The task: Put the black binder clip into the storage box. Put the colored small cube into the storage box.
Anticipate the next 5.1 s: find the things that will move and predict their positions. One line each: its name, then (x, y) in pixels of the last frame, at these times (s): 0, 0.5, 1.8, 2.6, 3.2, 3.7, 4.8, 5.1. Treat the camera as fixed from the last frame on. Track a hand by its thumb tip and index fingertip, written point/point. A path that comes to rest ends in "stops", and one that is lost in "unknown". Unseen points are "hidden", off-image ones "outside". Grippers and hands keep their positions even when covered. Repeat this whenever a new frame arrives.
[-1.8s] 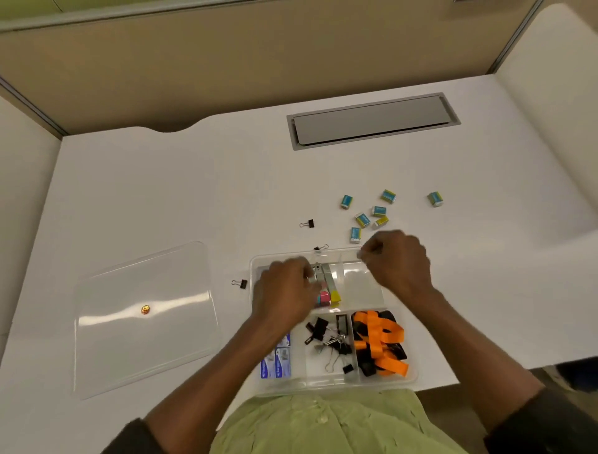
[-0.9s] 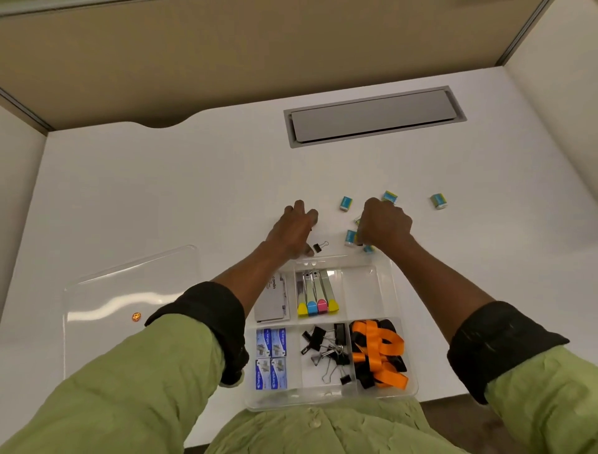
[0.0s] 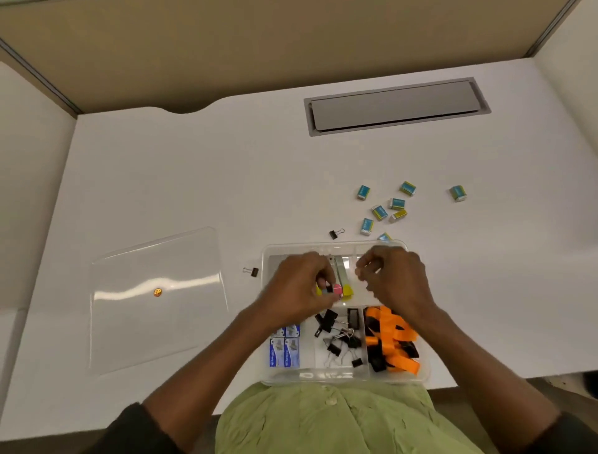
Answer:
black binder clip: (335, 234) hidden (341, 340) hidden hidden hidden hidden hidden
pair of blue-yellow small cubes: (372, 203) (372, 203) (372, 203) (372, 203) (372, 203) (372, 203) (369, 205) (368, 241)
bunch of three blue-yellow small cubes: (400, 203) (400, 203) (400, 203) (400, 203) (400, 203) (400, 203) (414, 211) (392, 266)
left hand: (338, 295)/(332, 279) (268, 254)/(263, 263) (247, 276)/(245, 265) (335, 350)/(349, 327) (363, 295)/(362, 289) (386, 223)/(378, 184) (377, 210)/(365, 205) (380, 245)/(366, 237)
right hand: (358, 271)/(359, 272) (318, 231)/(332, 222) (350, 338)/(341, 332) (389, 360)/(379, 334) (408, 288)/(399, 285) (401, 223)/(400, 186) (406, 217)/(414, 209) (386, 272)/(394, 261)

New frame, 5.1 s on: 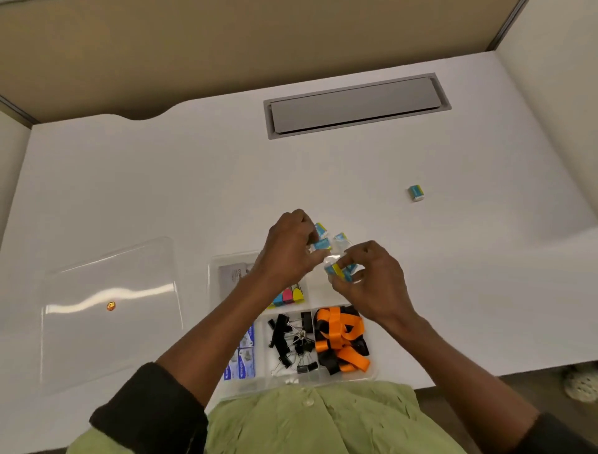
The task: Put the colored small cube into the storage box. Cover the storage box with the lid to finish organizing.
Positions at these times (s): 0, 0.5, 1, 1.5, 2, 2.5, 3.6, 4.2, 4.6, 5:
pair of blue-yellow small cubes: (321, 245) (322, 276) (319, 283) stops
bunch of three blue-yellow small cubes: (340, 271) (332, 283) stops
blue-yellow small cube: (320, 229) (320, 229) (320, 229) (321, 219) (314, 257) stops
blue-yellow small cube: (416, 193) (416, 193) (389, 209) (359, 226) (342, 283) stops
left hand: (326, 251)/(314, 243) (329, 266)/(318, 259) (316, 238)/(325, 221) (326, 224)/(318, 214) (307, 260)/(293, 251) (293, 294)/(252, 242) (237, 315)/(202, 282) (181, 320)/(158, 298) (78, 333)/(29, 349) (82, 329)/(38, 338)
right hand: (331, 278)/(339, 267) (363, 251)/(365, 245) (410, 206)/(409, 192) (354, 232)/(348, 221) (356, 244)/(353, 242) (332, 239)/(350, 226) (342, 364)/(328, 342) (289, 346)/(299, 333) (158, 336)/(157, 318) (128, 344)/(160, 301)

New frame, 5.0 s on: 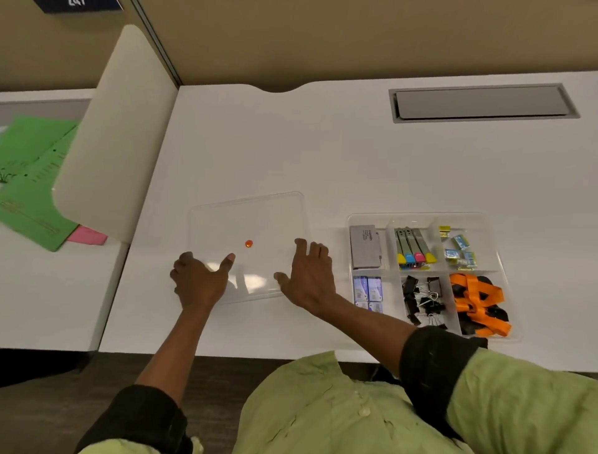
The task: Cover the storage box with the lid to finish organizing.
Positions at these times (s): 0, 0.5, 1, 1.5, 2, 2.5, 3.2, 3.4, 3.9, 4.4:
clear plastic lid with orange sticker: (249, 244) (261, 234) (422, 261) (424, 270) (431, 268) stops
left hand: (232, 256)/(189, 257) (228, 244)/(190, 250) (390, 285)/(346, 260) (397, 297)/(349, 269) (421, 261)/(363, 216) (415, 260)/(367, 214) (411, 262)/(367, 222) (417, 287)/(373, 242) (413, 294)/(376, 248) (415, 292)/(377, 248)
right hand: (275, 274)/(301, 244) (301, 254)/(328, 226) (478, 298)/(510, 264) (478, 310)/(499, 279) (463, 258)/(490, 220) (443, 258)/(471, 211) (455, 262)/(483, 218) (452, 295)/(480, 248) (449, 303)/(476, 254) (450, 301)/(475, 255)

